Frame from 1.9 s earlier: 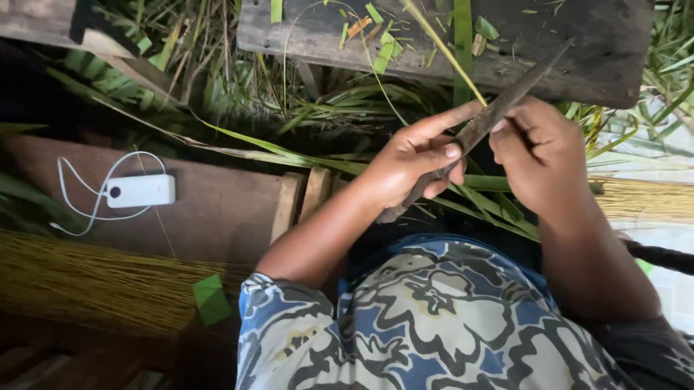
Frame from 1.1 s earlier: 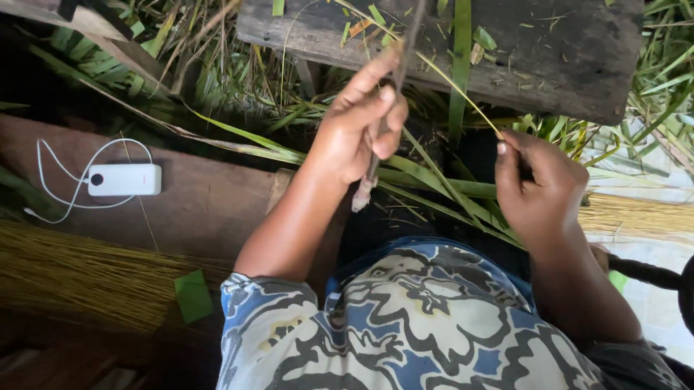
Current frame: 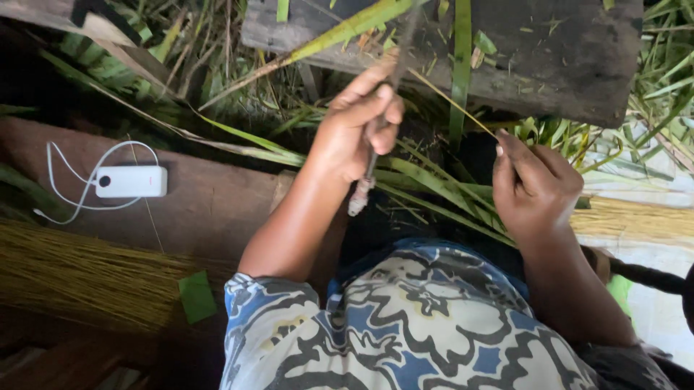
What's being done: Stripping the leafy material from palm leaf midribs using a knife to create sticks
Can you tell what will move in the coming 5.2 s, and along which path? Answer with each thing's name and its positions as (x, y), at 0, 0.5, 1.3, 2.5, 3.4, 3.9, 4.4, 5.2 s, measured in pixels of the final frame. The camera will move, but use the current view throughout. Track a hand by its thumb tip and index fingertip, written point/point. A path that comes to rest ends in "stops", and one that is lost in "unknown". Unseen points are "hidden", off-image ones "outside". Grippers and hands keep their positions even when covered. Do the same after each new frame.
long dark knife: (393, 89) (474, 142) (477, 156) (470, 153) (363, 81) (335, 106) (474, 165) (434, 124)
thin yellow palm midrib: (445, 97) (462, 62) (435, 85) (427, 88) (452, 102) (615, 94) (444, 95) (450, 121)
left hand: (389, 102)/(392, 61) (452, 159)/(465, 112) (461, 171)/(477, 132) (458, 167)/(473, 128) (361, 92)/(359, 44) (326, 73)/(312, 40) (461, 177)/(476, 135) (424, 143)/(433, 104)
right hand: (505, 148)/(501, 135) (506, 140)/(503, 137) (493, 152)/(487, 162) (491, 147)/(483, 142) (542, 159)/(539, 157) (614, 143)/(604, 144) (495, 155)/(490, 157) (497, 178)/(495, 173)

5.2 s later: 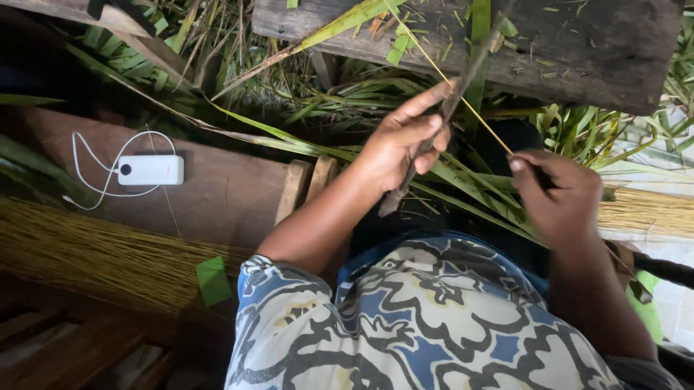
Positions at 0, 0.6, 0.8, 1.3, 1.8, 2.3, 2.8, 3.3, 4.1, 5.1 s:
long dark knife: (449, 106) (396, 83) (377, 71) (433, 119) (497, 170) (440, 112) (446, 120) (475, 142) (492, 162) (465, 136)
thin yellow palm midrib: (466, 103) (485, 114) (489, 113) (515, 87) (449, 109) (467, 120) (495, 102) (458, 100) (463, 97) (447, 102)
left hand: (438, 127)/(448, 85) (394, 95)/(393, 52) (375, 81)/(371, 38) (434, 123)/(437, 100) (474, 184)/(498, 150) (431, 132)/(443, 85) (443, 140)/(455, 94) (466, 157)/(480, 122) (476, 171)/(494, 140) (451, 154)/(466, 125)
right hand: (515, 164)/(513, 158) (590, 184)/(587, 177) (599, 178)/(594, 175) (551, 150)/(544, 149) (510, 164)/(500, 171) (515, 172)/(507, 187) (543, 162)/(533, 176) (510, 166)/(503, 162) (506, 160)/(497, 162) (500, 166)/(495, 158)

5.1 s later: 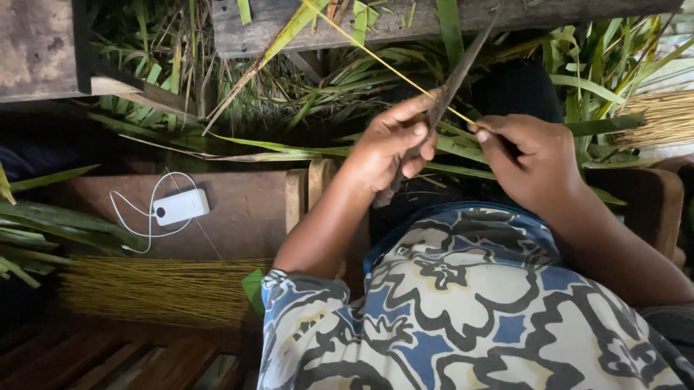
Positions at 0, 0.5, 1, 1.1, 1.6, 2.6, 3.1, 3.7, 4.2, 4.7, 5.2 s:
long dark knife: (438, 108) (424, 112) (469, 131) (467, 128) (469, 131) (472, 130) (460, 125) (473, 127) (447, 116) (427, 110) (382, 103)
thin yellow palm midrib: (407, 80) (426, 85) (418, 81) (418, 83) (413, 83) (416, 79) (421, 74) (423, 79) (428, 70) (448, 96) (482, 79)
left hand: (425, 133)/(439, 95) (423, 136)/(426, 81) (453, 152)/(468, 104) (452, 149)/(466, 102) (455, 152)/(472, 109) (458, 150)/(474, 110) (442, 141)/(454, 101) (453, 152)/(464, 109) (443, 135)/(451, 90) (419, 127)/(427, 83) (382, 100)/(380, 59)
right hand: (481, 133)/(474, 124) (493, 123)/(489, 118) (490, 123)/(484, 118) (488, 120)/(486, 114) (490, 124)/(485, 131) (484, 125)/(477, 125) (484, 129)/(477, 129) (477, 128)/(483, 121) (489, 119)/(488, 113) (500, 132)/(500, 130) (594, 113)/(592, 109)

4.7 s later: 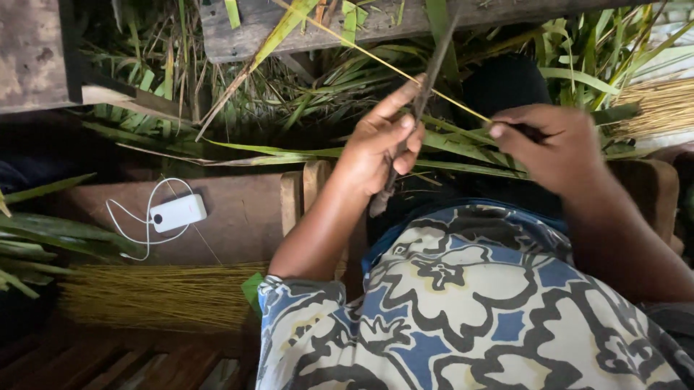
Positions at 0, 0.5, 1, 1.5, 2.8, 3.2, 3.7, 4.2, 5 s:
long dark knife: (419, 108) (374, 103) (347, 97) (368, 105) (455, 131) (461, 144) (454, 126) (449, 128) (451, 117)
thin yellow palm midrib: (439, 94) (473, 76) hidden hidden (405, 74) (407, 87) (416, 70) (410, 72) (396, 72)
left hand: (411, 127)/(418, 81) (373, 100)/(370, 59) (343, 85)/(338, 60) (364, 99)/(364, 82) (442, 155)/(454, 111) (445, 162)/(461, 121) (441, 145)/(445, 105) (436, 148)/(444, 105) (439, 142)/(443, 102)
right hand: (492, 129)/(492, 127) (586, 107)/(583, 103) unknown

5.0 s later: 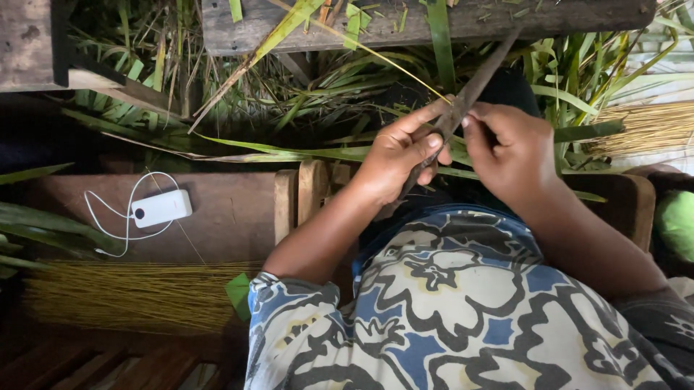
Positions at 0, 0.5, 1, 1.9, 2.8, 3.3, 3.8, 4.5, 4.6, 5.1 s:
long dark knife: (451, 117) (435, 117) (454, 123) (456, 126) (378, 95) (321, 86) (292, 85) (462, 140) (465, 142) (453, 126)
thin yellow palm midrib: (401, 69) (405, 73) (405, 69) (415, 70) (446, 98) hidden hidden (409, 77) (403, 83) (423, 66)
left hand: (439, 140)/(444, 102) (428, 134)/(432, 94) (441, 145)/(450, 106) (447, 147)/(457, 102) (380, 99)/(379, 62) (317, 74)/(311, 45) (289, 66)/(278, 48) (449, 153)/(466, 114) (448, 158)/(470, 121) (441, 140)/(450, 103)
right hand: (462, 120)/(465, 113) (470, 123)/(468, 118) (470, 116)/(472, 111) (471, 121)/(466, 111) (520, 140)/(513, 148) unknown

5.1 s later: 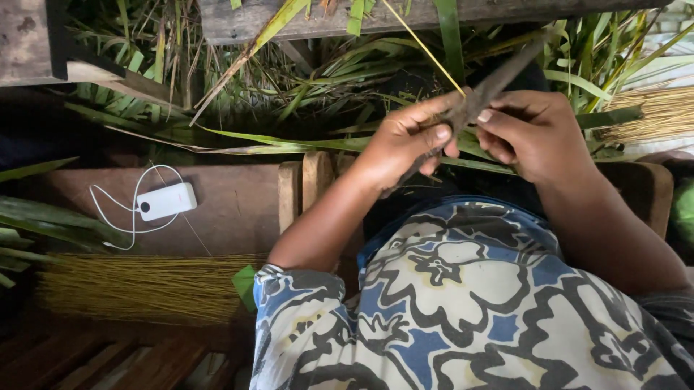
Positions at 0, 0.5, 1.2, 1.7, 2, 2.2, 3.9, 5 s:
long dark knife: (460, 117) (444, 110) (464, 121) (426, 90) (462, 119) (463, 118) (389, 90) (475, 131)
thin yellow palm midrib: (428, 54) (412, 60) (420, 59) (413, 44) (422, 54) (426, 56) hidden (400, 68)
left hand: (448, 132)/(457, 93) (438, 127)/(450, 92) (449, 138)/(465, 100) (425, 115)/(426, 73) (449, 137)/(464, 95) (449, 136)/(463, 92) (394, 96)/(388, 64) (453, 147)/(471, 108)
right hand: (479, 116)/(470, 116) (469, 122)/(470, 109) (480, 114)/(466, 109) (481, 116)/(470, 118) (477, 112)/(472, 131) (476, 110)/(472, 130) (655, 80)/(621, 65) (490, 122)/(488, 143)

